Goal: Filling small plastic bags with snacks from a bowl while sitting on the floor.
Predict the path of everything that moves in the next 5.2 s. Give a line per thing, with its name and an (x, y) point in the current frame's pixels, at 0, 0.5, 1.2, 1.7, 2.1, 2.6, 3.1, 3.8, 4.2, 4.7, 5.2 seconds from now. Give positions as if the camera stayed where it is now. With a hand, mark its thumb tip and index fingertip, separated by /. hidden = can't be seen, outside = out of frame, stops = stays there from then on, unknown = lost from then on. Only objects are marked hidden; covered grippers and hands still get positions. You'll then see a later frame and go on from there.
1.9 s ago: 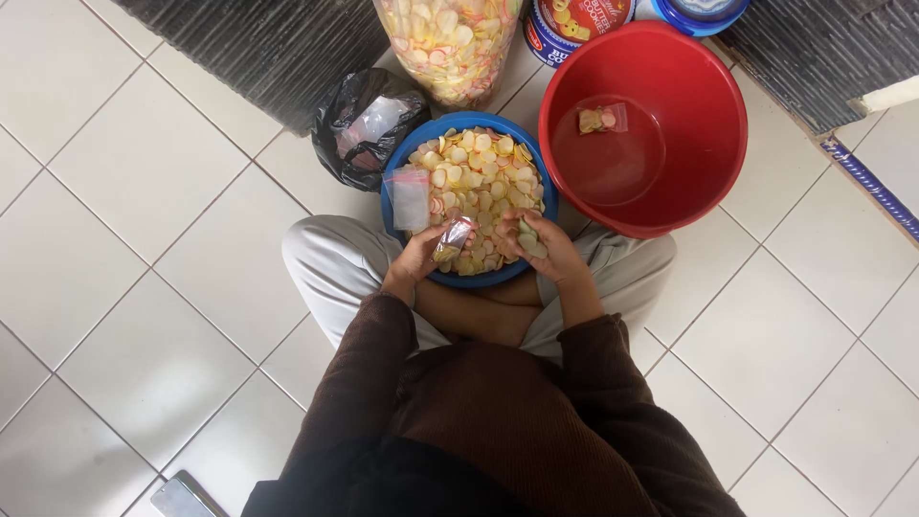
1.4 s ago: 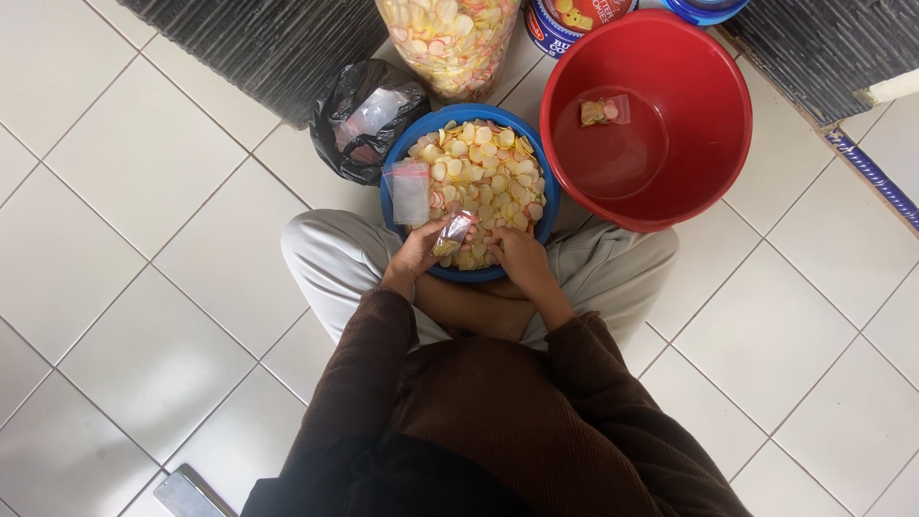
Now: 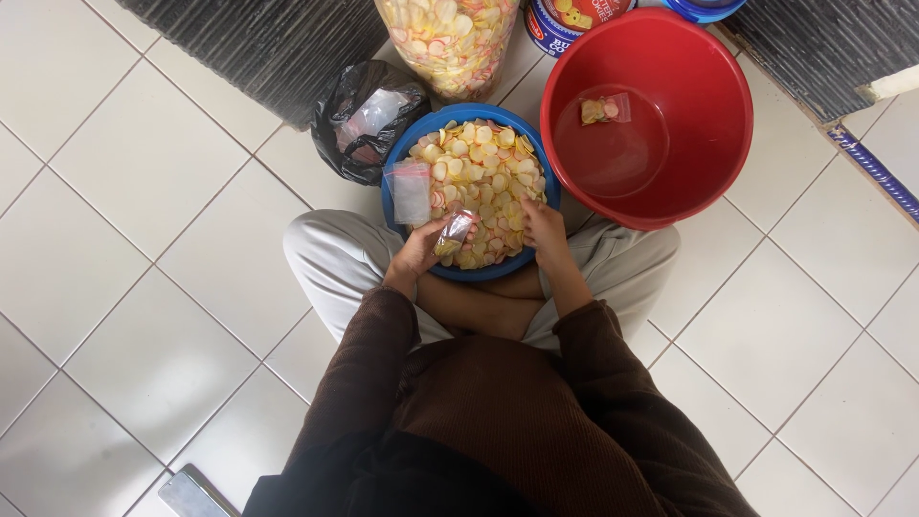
bunch of green crackers: hidden hidden (527, 212) (518, 208) (506, 207) (490, 207) (479, 210) (461, 217) hidden hidden hidden
right hand: (523, 192)/(525, 215) (506, 198)/(515, 198) (529, 182)/(521, 178) (519, 217)/(519, 193) (504, 220)/(499, 195) (499, 208)/(489, 191) (481, 200)/(468, 187) (476, 203)/(447, 196) (468, 215)/(458, 203) (459, 231)/(458, 224) (487, 183)/(487, 181)

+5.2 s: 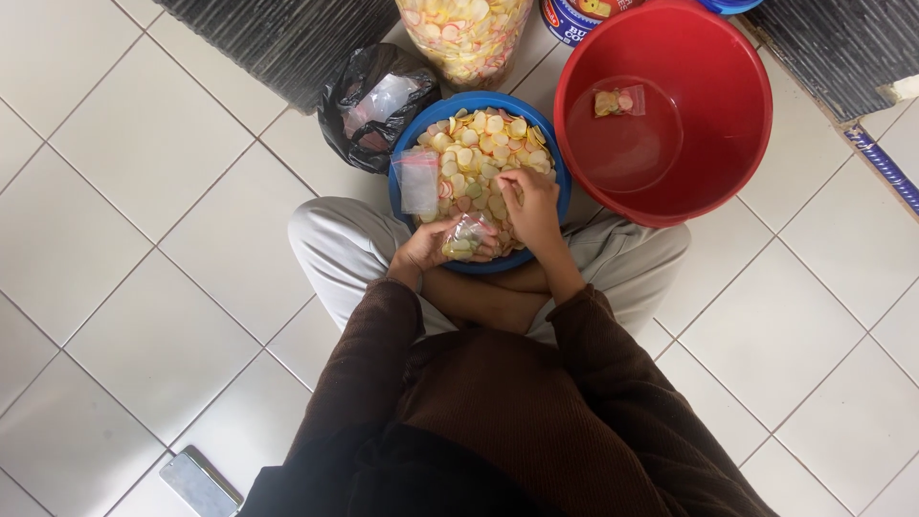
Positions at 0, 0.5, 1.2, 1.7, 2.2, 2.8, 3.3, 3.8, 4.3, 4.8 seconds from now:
few pale green crackers: hidden hidden hidden (449, 169) (457, 168) (465, 193) (458, 225) hidden hidden hidden
left hand: (469, 212)/(492, 223) (463, 218)/(492, 236) (463, 218)/(489, 227) (459, 212)/(486, 222) (457, 211)/(484, 221) (448, 199)/(476, 206) (448, 202)/(478, 211) (442, 198)/(471, 206) stops
right hand: (499, 181)/(499, 179) (472, 198)/(479, 185) (485, 173)/(492, 168) (446, 175)/(440, 165) (451, 175)/(454, 163) (457, 198)/(465, 183) (458, 216)/(460, 200) (458, 223)/(466, 206) (458, 218)/(464, 205) (464, 215)/(469, 202)

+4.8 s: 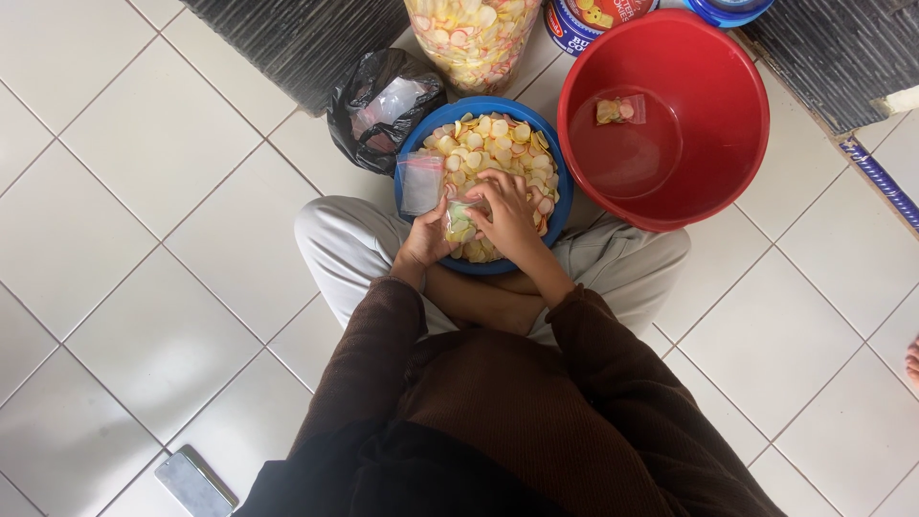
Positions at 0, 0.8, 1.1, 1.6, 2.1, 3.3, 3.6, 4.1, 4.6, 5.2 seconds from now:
small clear zip bag of snacks: (461, 221) (429, 231) (408, 246) (405, 257) (406, 253) (421, 209) (423, 205) (424, 205) (430, 206) (437, 219)
few pink crackers: hidden hidden hidden hidden hidden hidden hidden hidden (482, 135) (482, 160)
left hand: (445, 190)/(475, 194) (407, 202)/(445, 202) (387, 203)/(430, 224) (402, 230)/(428, 227) (426, 248)/(430, 245) (397, 173)/(439, 181) (404, 167)/(441, 176) (404, 169)/(445, 176) (412, 170)/(449, 179) (417, 187)/(453, 185)
right hand: (469, 209)/(474, 196) (429, 212)/(431, 210) (405, 225)/(412, 219) (405, 246)/(410, 236) (404, 238)/(416, 239) (477, 153)/(479, 110) (454, 208)/(446, 177) (467, 166)/(459, 122) (473, 139)/(475, 131) (488, 151)/(482, 158)

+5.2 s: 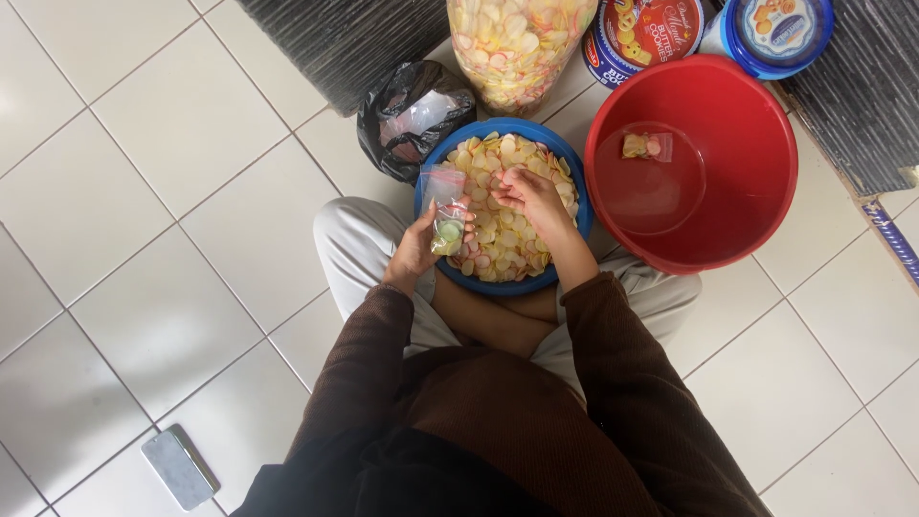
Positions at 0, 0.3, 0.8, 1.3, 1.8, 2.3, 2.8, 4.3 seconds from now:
small clear zip bag of snacks: (448, 231) (448, 263) (454, 320) (457, 363) (439, 391) (454, 360) (452, 289) (452, 267)
few pink crackers: (501, 180) (481, 210) (467, 272) (447, 359) (439, 377) (453, 348) hidden hidden
left hand: (433, 198)/(469, 200) (427, 234)/(466, 229) (433, 292)/(476, 286) (434, 339)/(480, 340) (407, 359)/(460, 354) (434, 329)/(476, 325) (436, 263)/(479, 271) (441, 243)/(475, 245)
right hand: (508, 172)/(501, 177) (486, 189)/(480, 205) (477, 273)/(461, 260) (457, 354)/(450, 344) (455, 379)/(441, 370) (464, 353)/(449, 333) (527, 157)/(532, 128) (500, 184)/(491, 183)

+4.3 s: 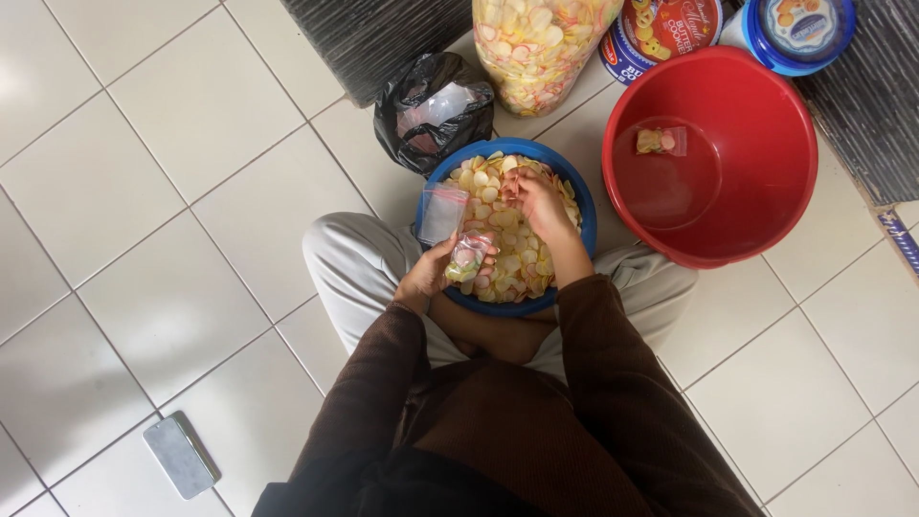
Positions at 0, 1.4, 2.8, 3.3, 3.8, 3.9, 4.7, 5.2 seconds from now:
small stack of pink-rimmed crackers: (510, 187) (520, 203) (533, 216) (526, 187) (519, 203) (531, 204) (521, 216) (490, 225)
right hand: (516, 175)/(507, 174) (519, 191)/(523, 193) (531, 189)/(522, 201) (522, 192)/(527, 177) (519, 204)/(530, 203) (518, 204)/(530, 209) (523, 221)/(516, 205) (491, 227)/(484, 209)

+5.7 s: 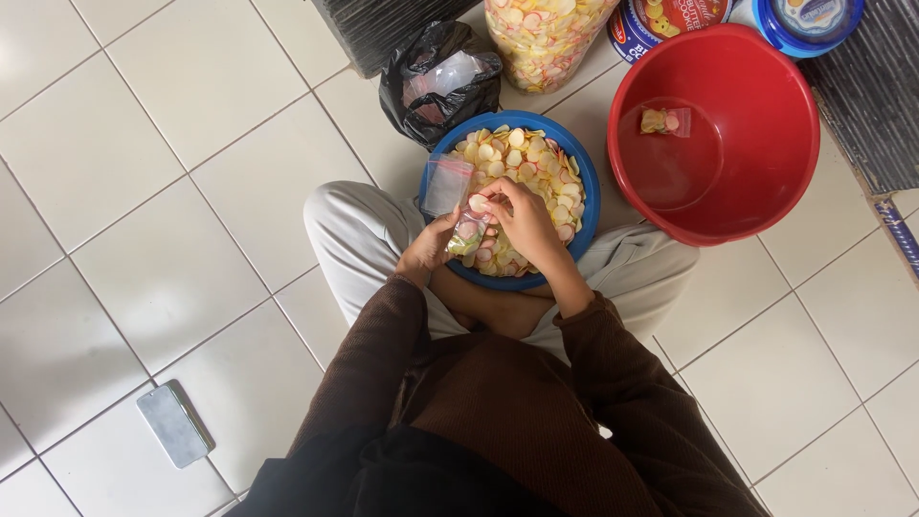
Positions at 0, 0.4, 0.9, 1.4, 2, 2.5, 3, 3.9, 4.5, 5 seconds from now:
small clear zip bag of snacks: (467, 233) (467, 232) (467, 233) (467, 237) (464, 237) (470, 236) (498, 239) (522, 250) stops
left hand: (464, 204)/(490, 214) (461, 203)/(489, 214) (460, 204)/(488, 214) (462, 205)/(490, 216) (454, 205)/(485, 212) (457, 201)/(489, 213) (506, 224)/(512, 245) (501, 234)/(537, 239) (518, 235)/(526, 220) (517, 233)/(515, 233)
right hand: (483, 205)/(483, 194) (482, 209)/(474, 200) (481, 207)/(475, 198) (475, 213)/(465, 209) (472, 225)/(468, 209) (476, 224)/(477, 207) (512, 218)/(508, 210) (539, 232)/(548, 201) (549, 233)/(565, 214) (538, 239)/(557, 213)

